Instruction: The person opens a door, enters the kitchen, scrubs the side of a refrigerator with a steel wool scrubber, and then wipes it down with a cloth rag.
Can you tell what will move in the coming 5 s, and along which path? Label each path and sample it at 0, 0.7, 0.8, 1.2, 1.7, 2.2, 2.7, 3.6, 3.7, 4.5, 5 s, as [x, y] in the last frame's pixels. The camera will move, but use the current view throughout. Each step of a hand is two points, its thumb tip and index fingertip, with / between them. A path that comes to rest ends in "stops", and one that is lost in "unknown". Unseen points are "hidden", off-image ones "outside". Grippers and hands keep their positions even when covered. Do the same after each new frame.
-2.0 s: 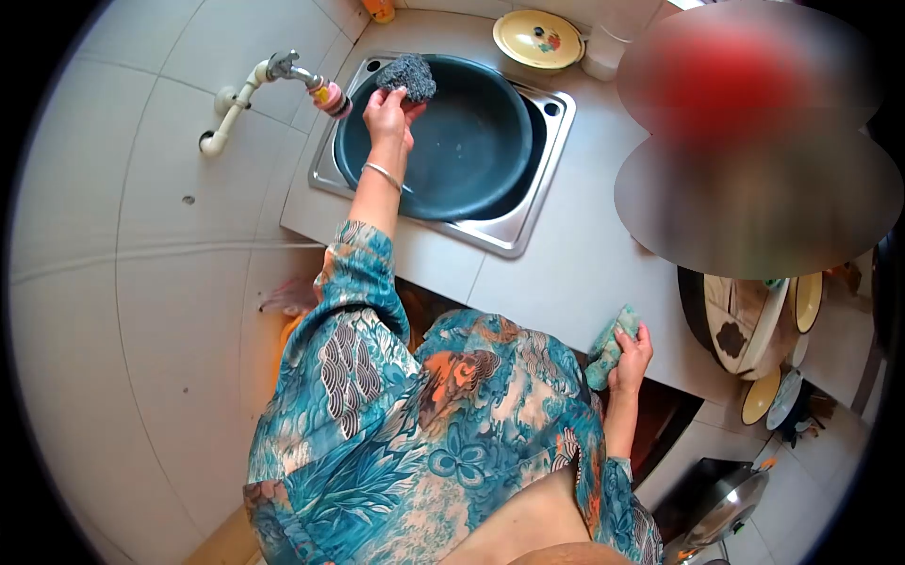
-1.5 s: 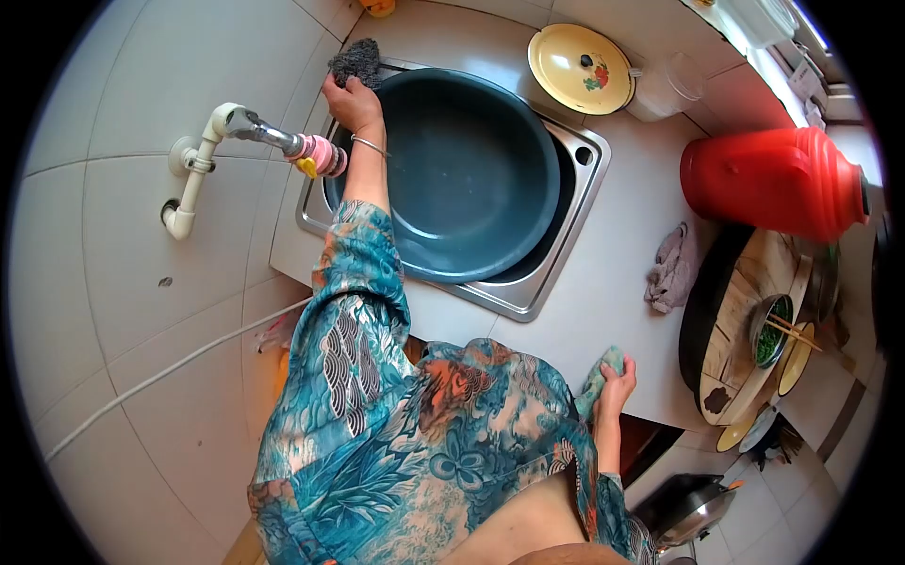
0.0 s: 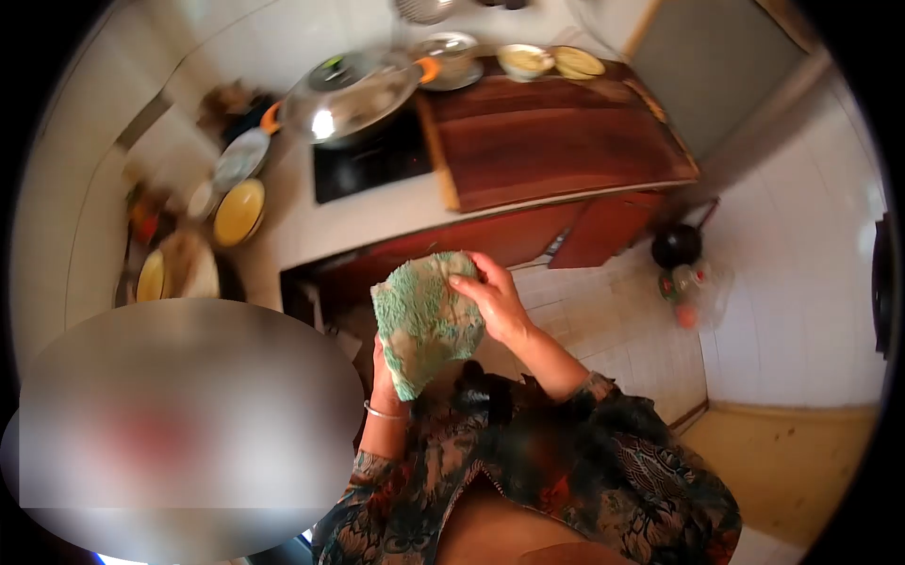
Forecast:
green cloth rag: [427, 319] [602, 181] [629, 160] [713, 86] [740, 80] [688, 127] [718, 102] [707, 89] stops
left hand: [401, 320]/[421, 298] [590, 163]/[608, 169] [619, 145]/[633, 149] [714, 82]/[714, 82] [742, 86]/[737, 82] [697, 139]/[695, 134] [724, 113]/[720, 97] [713, 85]/[700, 79] stops
right hand: [459, 280]/[455, 261] [630, 268]/[636, 258] [635, 276]/[640, 267] [698, 273]/[701, 263] [712, 269]/[711, 265] [709, 232]/[709, 226] [714, 234]/[714, 227] [708, 231]/[707, 226] [708, 230]/[707, 225] [702, 220]/[700, 216] [701, 217]/[698, 214]

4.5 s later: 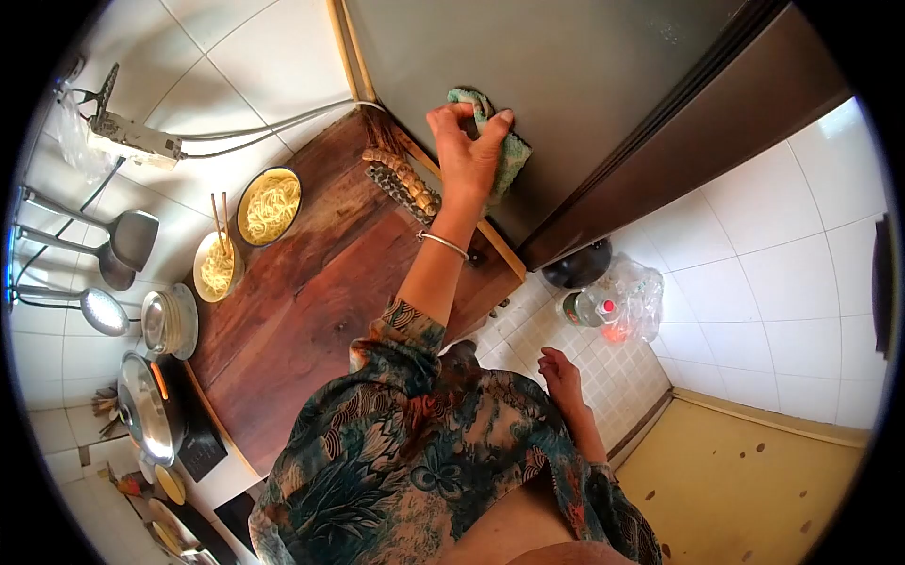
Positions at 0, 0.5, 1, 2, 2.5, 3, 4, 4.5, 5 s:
green cloth rag: [492, 136] [494, 136] [568, 107] hidden hidden hidden [385, 97] [392, 66] outside
left hand: [510, 117]/[474, 116] [508, 119]/[474, 115] [573, 150]/[561, 86] unknown
right hand: [543, 365]/[544, 351] [539, 363]/[541, 349] [542, 365]/[545, 352] [546, 340]/[545, 329] unknown

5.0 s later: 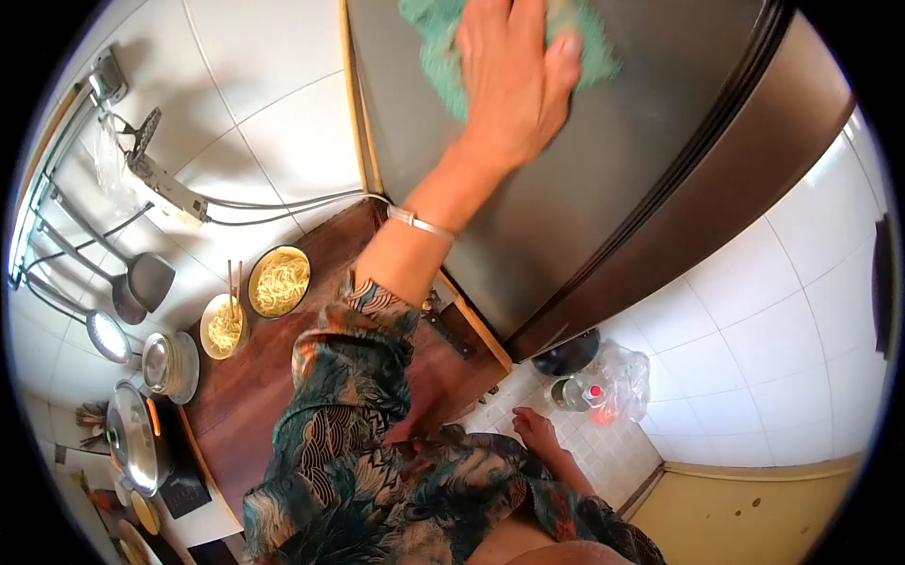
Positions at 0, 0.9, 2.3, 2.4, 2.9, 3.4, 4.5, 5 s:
green cloth rag: [502, 40] [475, 117] [423, 226] [437, 236] [587, 244] [540, 263] [558, 320] hidden
bunch of golden-brown food skewers: [405, 264] [405, 264] [395, 268] [400, 280] stops
left hand: [559, 35]/outside [517, 160]/[521, 104] [416, 216]/[411, 213] [435, 228]/[424, 223] [642, 259]/[627, 198] [585, 301]/[557, 248] [565, 336]/[551, 308] unknown
right hand: [517, 422]/[516, 412] [518, 429]/[518, 417] [522, 439]/[522, 427] [524, 435]/[524, 425] [532, 443]/[531, 432] [539, 442]/[538, 434] [586, 426]/[581, 419] [584, 414]/[576, 405]

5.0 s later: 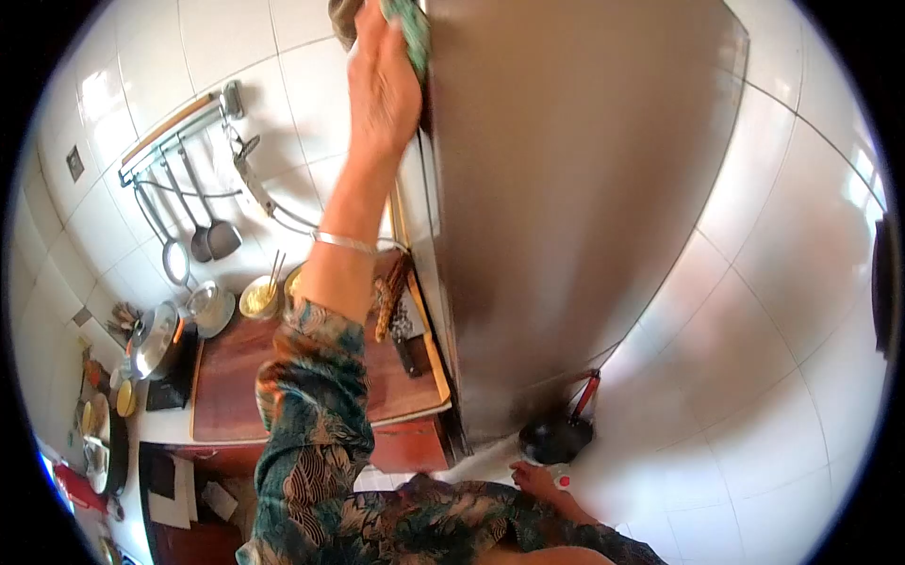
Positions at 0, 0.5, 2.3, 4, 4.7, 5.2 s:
green cloth rag: [407, 28] [449, 206] hidden hidden [492, 382] [495, 370]
left hand: [391, 35]/outside [457, 217]/[461, 177] unknown

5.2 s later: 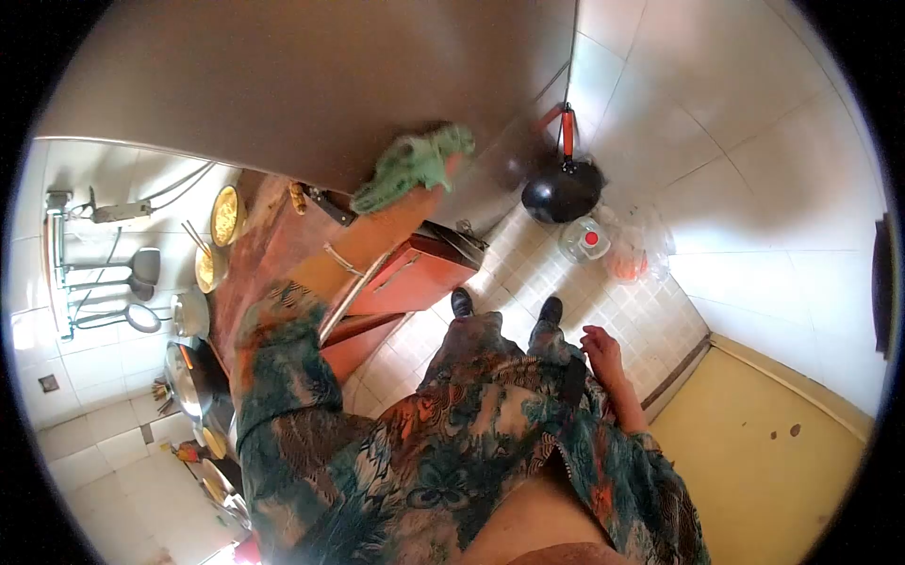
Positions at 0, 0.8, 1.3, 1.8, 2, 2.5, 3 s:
green cloth rag: [412, 167] [516, 26] [452, 188] [411, 234] [439, 298] [370, 436] [324, 493]
left hand: [408, 175]/[419, 147] [546, 69]/[554, 53] [469, 201]/[469, 192] [430, 260]/[430, 255] [446, 290]/[451, 291] [326, 446]/[332, 425] [312, 506]/[311, 493]
right hand: [586, 341]/[586, 330] [584, 359]/[587, 351] [592, 364]/[593, 355] [582, 366]/[582, 356] [570, 361]/[570, 350] [384, 398]/[379, 405] [313, 479]/[313, 476]

